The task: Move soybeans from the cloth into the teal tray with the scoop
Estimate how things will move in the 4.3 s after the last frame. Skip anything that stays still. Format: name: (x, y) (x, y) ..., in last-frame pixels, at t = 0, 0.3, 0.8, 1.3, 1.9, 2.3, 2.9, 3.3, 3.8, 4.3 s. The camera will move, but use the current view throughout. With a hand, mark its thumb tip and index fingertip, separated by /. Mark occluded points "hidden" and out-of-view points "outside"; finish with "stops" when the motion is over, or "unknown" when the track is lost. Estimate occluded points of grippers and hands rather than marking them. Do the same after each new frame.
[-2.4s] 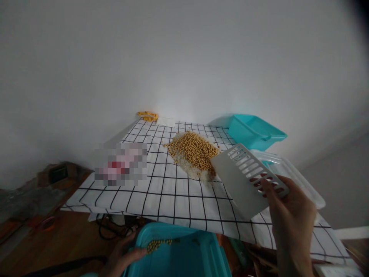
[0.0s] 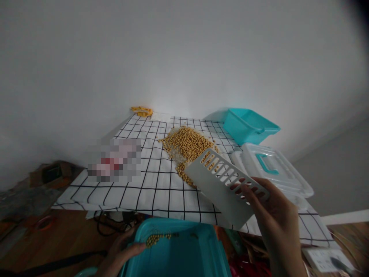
left hand: (144, 239)/(150, 224) (144, 237)/(150, 224) (140, 234)/(146, 223) (138, 234)/(144, 224) (138, 237)/(145, 226) (139, 236)/(144, 226) (141, 235)/(145, 225) (140, 233)/(146, 221) (140, 232)/(145, 221) (138, 236)/(145, 223)
right hand: (240, 185)/(239, 182) (237, 184)/(236, 182) (232, 185)/(231, 182) (228, 188)/(226, 186) (225, 191)/(223, 189) (225, 190)/(222, 188) (223, 193)/(218, 193) (221, 202)/(214, 202) (219, 215)/(213, 220) (233, 205)/(229, 205)

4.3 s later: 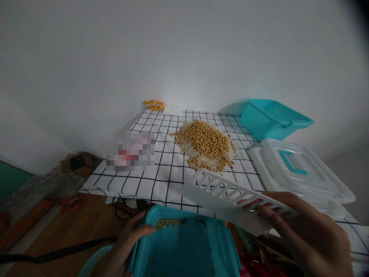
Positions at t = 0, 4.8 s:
right hand: (258, 205)/(251, 203) (271, 192)/(273, 190)

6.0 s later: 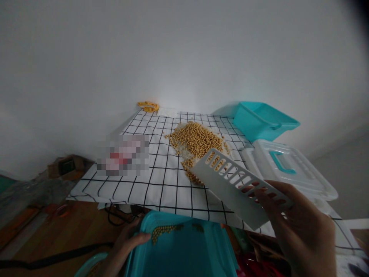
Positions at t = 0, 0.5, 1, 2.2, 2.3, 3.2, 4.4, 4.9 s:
right hand: (256, 193)/(253, 187) (252, 193)/(249, 190) (252, 192)/(248, 189) (254, 208)/(247, 204) (258, 209)/(249, 204) (247, 205)/(239, 204) unknown

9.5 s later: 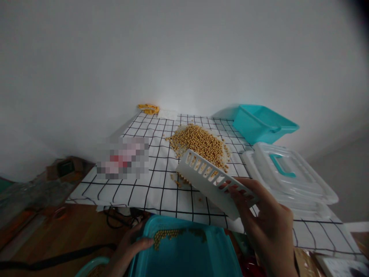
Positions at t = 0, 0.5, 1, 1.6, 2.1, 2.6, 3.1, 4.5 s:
left hand: (152, 235)/(158, 221) (152, 235)/(158, 223) (147, 232)/(153, 218) (146, 233)/(153, 220) (151, 236)/(157, 225) (146, 235)/(153, 222) (143, 235)/(150, 218) (138, 230)/(144, 216)
right hand: (231, 188)/(226, 187) (232, 197)/(227, 195) (234, 198)/(228, 195) (230, 197)/(224, 196) (231, 204)/(227, 199) (230, 202)/(226, 199) (225, 207)/(220, 205) (224, 230)/(205, 230)

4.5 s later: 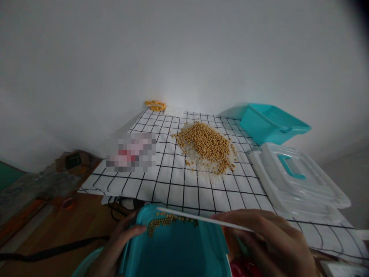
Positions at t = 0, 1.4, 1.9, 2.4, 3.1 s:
left hand: (146, 221)/(150, 209) (153, 228)/(157, 217) (153, 237)/(163, 226) (151, 257)/(159, 244) (149, 232)/(157, 218)
right hand: (236, 224)/(217, 223) (265, 206)/(256, 202) (345, 243)/(333, 235) (336, 241)/(330, 235) (360, 242)/(356, 237)

